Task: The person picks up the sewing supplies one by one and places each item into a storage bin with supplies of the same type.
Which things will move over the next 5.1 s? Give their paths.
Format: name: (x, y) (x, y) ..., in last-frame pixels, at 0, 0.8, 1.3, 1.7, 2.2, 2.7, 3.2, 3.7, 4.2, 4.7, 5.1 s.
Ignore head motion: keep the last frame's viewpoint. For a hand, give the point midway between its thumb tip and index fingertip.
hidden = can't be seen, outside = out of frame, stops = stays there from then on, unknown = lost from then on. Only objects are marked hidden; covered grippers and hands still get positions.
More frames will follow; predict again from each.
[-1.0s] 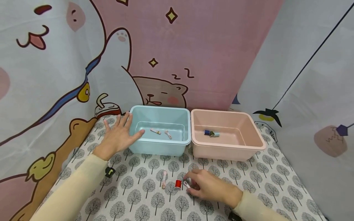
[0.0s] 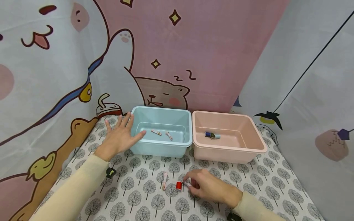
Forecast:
small pale pink-white clip: (188, 185) (187, 176) (186, 169) (185, 163) (184, 155) (182, 147) (179, 139) (178, 131) (177, 125) (174, 118) (171, 113)
right hand: (189, 187) (189, 179) (188, 171) (187, 164) (185, 156) (183, 148) (181, 140) (182, 133) (179, 126) (176, 119) (174, 114)

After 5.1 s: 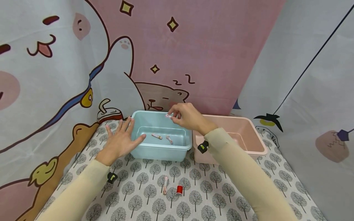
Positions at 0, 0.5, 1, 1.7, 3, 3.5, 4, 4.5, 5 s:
small pale pink-white clip: (170, 116) (169, 113) (172, 136) stops
right hand: (174, 117) (174, 114) (178, 117) (177, 126) (177, 152) (179, 164) (181, 180) (183, 191) (181, 194)

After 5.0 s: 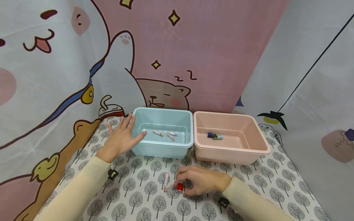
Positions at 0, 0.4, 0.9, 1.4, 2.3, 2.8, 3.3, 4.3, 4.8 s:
red thread spool: (180, 187) (180, 187) (180, 187) (180, 185) (185, 178) (189, 173) (193, 165) (207, 149) (215, 139)
right hand: (182, 193) (182, 193) (181, 193) (182, 191) (187, 183) (190, 178) (195, 170) (208, 153) (218, 143)

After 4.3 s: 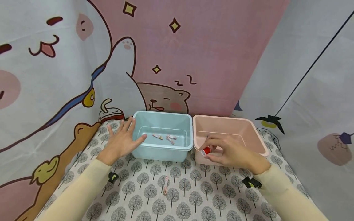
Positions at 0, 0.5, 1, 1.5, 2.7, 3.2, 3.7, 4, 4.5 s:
red thread spool: (206, 151) (214, 142) (222, 133) (228, 128) (234, 122) (231, 135) (224, 141) stops
right hand: (208, 155) (217, 146) (224, 136) (230, 131) (234, 125) (237, 125) (237, 125) (235, 125) (230, 126)

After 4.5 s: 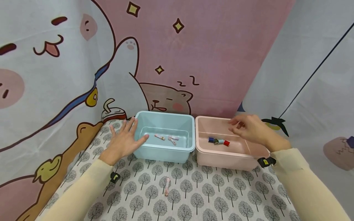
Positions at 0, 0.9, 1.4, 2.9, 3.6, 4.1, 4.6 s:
right hand: (233, 128) (221, 140) (213, 149) (184, 175) (174, 186) (169, 191) (170, 190)

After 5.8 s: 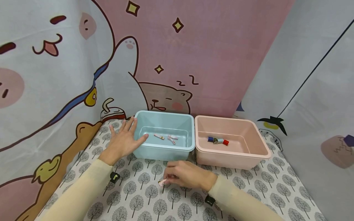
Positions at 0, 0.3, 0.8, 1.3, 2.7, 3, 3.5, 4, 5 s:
long pink clip with peach tip: (164, 181) (163, 178) (164, 172) (166, 163) (173, 139) (175, 133) (175, 126) (177, 118) (177, 137)
right hand: (169, 183) (168, 181) (168, 175) (170, 166) (178, 141) (179, 136) (177, 128) (181, 120) (185, 117)

